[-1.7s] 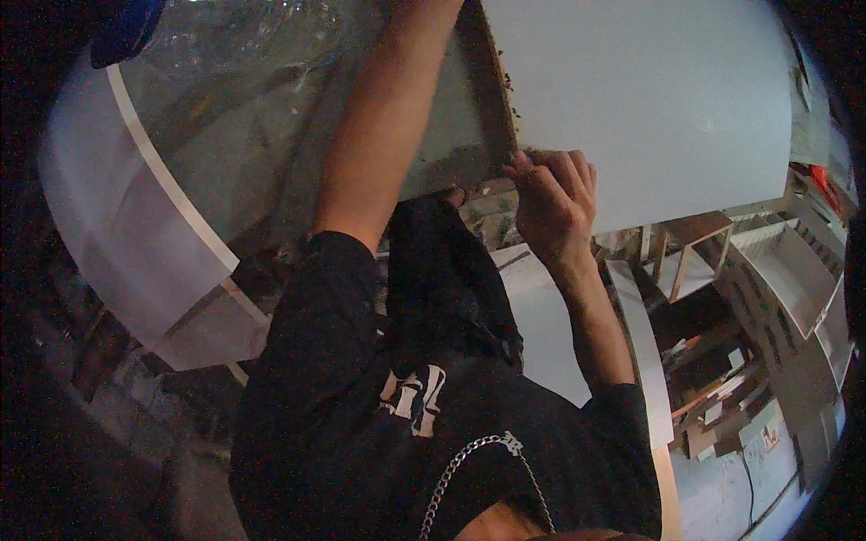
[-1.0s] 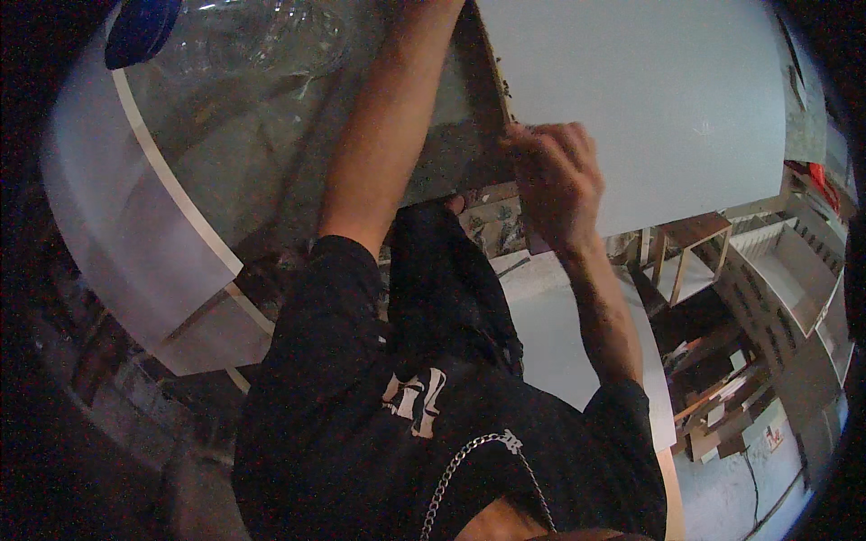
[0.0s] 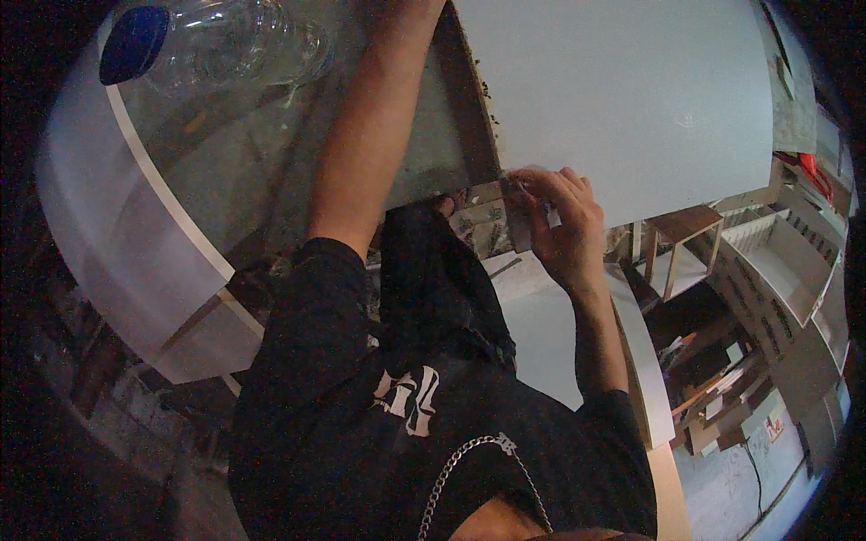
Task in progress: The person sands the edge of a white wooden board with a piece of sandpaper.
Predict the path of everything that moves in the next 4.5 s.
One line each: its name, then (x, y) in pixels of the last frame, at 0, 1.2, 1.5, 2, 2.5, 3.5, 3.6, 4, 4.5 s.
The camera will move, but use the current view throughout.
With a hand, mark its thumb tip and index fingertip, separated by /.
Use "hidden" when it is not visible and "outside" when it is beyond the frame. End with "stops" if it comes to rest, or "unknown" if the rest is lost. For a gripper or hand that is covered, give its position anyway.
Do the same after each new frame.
small piece of sandpaper: (510, 177) (494, 149) (492, 149) (485, 120) (507, 154) (497, 152) (494, 123) (495, 136) (506, 126)
right hand: (520, 202)/(519, 182) (501, 177)/(493, 165) (500, 178)/(490, 169) (499, 150)/(497, 126) (525, 174)/(517, 158) (501, 169)/(492, 161) (503, 151)/(495, 144) (497, 149)/(497, 152) (506, 143)/(502, 145)

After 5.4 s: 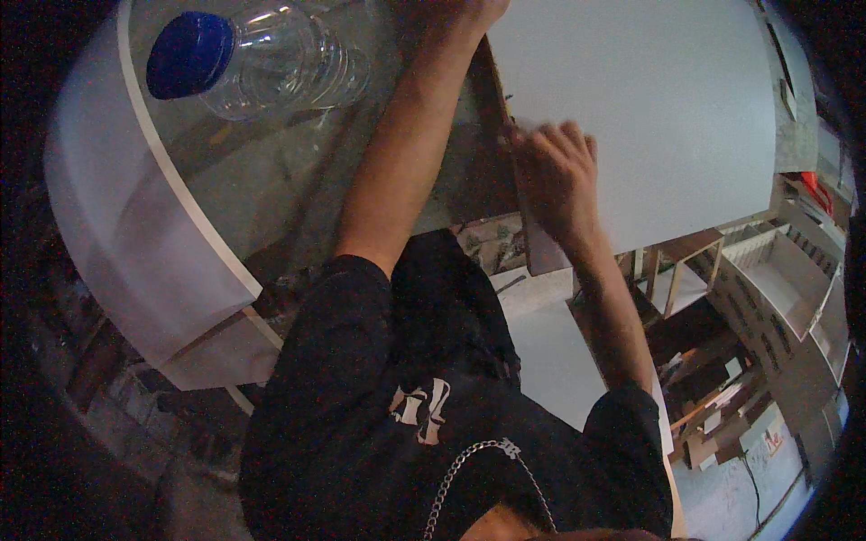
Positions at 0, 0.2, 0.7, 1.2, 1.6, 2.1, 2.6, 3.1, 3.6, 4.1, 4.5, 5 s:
small piece of sandpaper: (513, 133) (509, 111) (513, 161) (513, 138) (514, 151) (508, 98) (535, 185) (511, 196) (515, 199) (558, 212) (578, 246) (511, 244)
left hand: outside outside outside outside outside outside outside outside outside outside (591, 234)/(600, 173) (491, 222)/(486, 197)
right hand: (512, 148)/(519, 153) (512, 136)/(523, 141) (512, 161)/(524, 168) (515, 146)/(527, 154) (515, 154)/(523, 160) (511, 111)/(516, 113) (546, 203)/(546, 183) (512, 218)/(508, 191) (521, 213)/(515, 202) (579, 214)/(565, 214) (598, 234)/(583, 231) (555, 233)/(543, 232)

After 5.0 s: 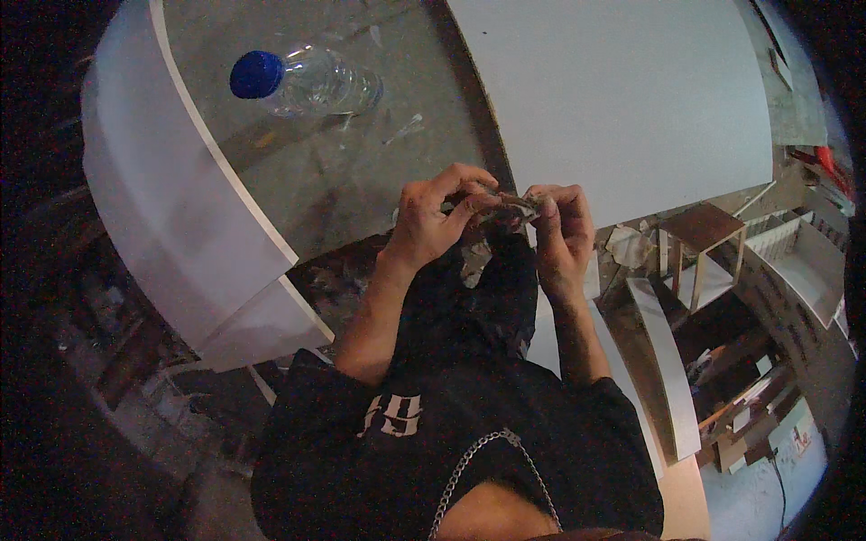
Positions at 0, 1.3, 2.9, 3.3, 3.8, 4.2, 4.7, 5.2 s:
small piece of sandpaper: (511, 211) (514, 156) (516, 169) (510, 144) (534, 128) (497, 111) (505, 109) (507, 137)
left hand: (493, 194)/(487, 173) outside outside outside outside outside outside outside
right hand: (548, 199)/(539, 200) (525, 178)/(526, 154) (521, 180)/(521, 172) (517, 170)/(510, 153) (539, 139)/(538, 135) (503, 122)/(499, 119) (508, 129)/(513, 127) (505, 134)/(514, 139)

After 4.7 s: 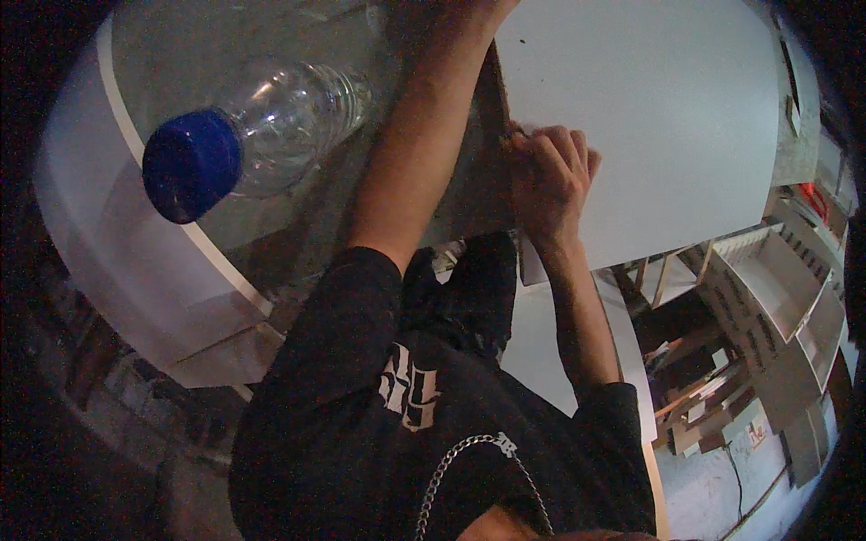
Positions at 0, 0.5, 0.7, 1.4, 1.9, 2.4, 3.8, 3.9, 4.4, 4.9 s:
small piece of sandpaper: (514, 131) (512, 166) (514, 135) (529, 90) (510, 97) (516, 105) (508, 78) (507, 114) (506, 75) (507, 106)
right hand: (514, 155)/(521, 156) (510, 163)/(521, 171) (510, 150)/(520, 158) (526, 112)/(526, 104) (510, 117)/(506, 112) (513, 116)/(521, 123) (503, 101)/(515, 108) (505, 114)/(516, 121) (509, 96)/(514, 97) (509, 106)/(521, 116)

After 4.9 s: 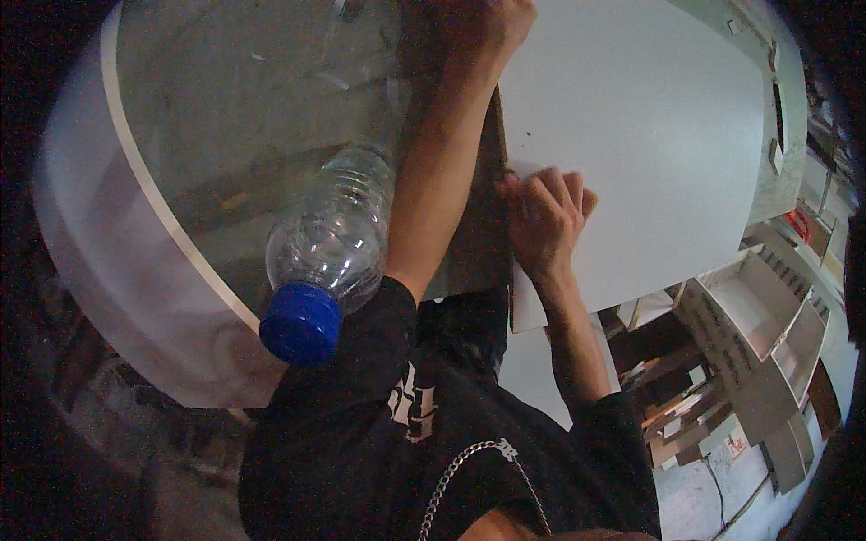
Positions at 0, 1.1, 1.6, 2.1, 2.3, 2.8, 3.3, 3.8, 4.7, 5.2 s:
small piece of sandpaper: (507, 176) (512, 123) (533, 93) (505, 122) (522, 104) (504, 122) (513, 106) (509, 120) (508, 124) (504, 77)
right hand: (509, 175)/(519, 186) (507, 143)/(509, 126) (529, 109)/(537, 106) (504, 139)/(502, 129) (511, 134)/(516, 120) (502, 132)/(506, 125) (509, 115)/(512, 115) (509, 133)/(512, 130) (508, 134)/(511, 124) (511, 114)/(511, 108)

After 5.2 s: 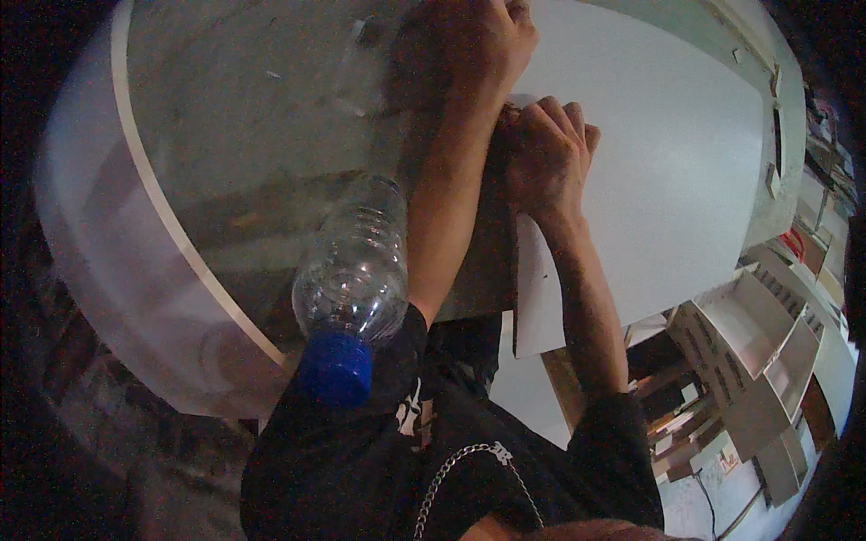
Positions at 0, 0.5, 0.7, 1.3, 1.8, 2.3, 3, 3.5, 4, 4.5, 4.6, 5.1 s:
small piece of sandpaper: (510, 111) (516, 195) (519, 258) (518, 196) (554, 196) (434, 276) (499, 258) (513, 241) (600, 281) (646, 175) (688, 175) hidden
clear plastic bottle with blue cap: (352, 281) (352, 281) (352, 281) (352, 281) (352, 281) (352, 281) (352, 281) (352, 281) (352, 281) (352, 281) (590, 256) (645, 315)
left hand: (519, 3)/outside outside outside outside outside outside outside outside (502, 190)/(480, 165) (476, 158)/(410, 113) (538, 207)/(484, 155) (556, 250)/(522, 193)
right hand: (516, 148)/(515, 142) (510, 227)/(513, 205) (516, 266)/(519, 259) (522, 228)/(519, 220) (545, 208)/(544, 202) (462, 283)/(459, 279) (501, 271)/(504, 270) (510, 263)/(514, 254) (598, 278)/(597, 276) (663, 173)/(656, 157) (694, 174)/(687, 153) (634, 197)/(636, 190)

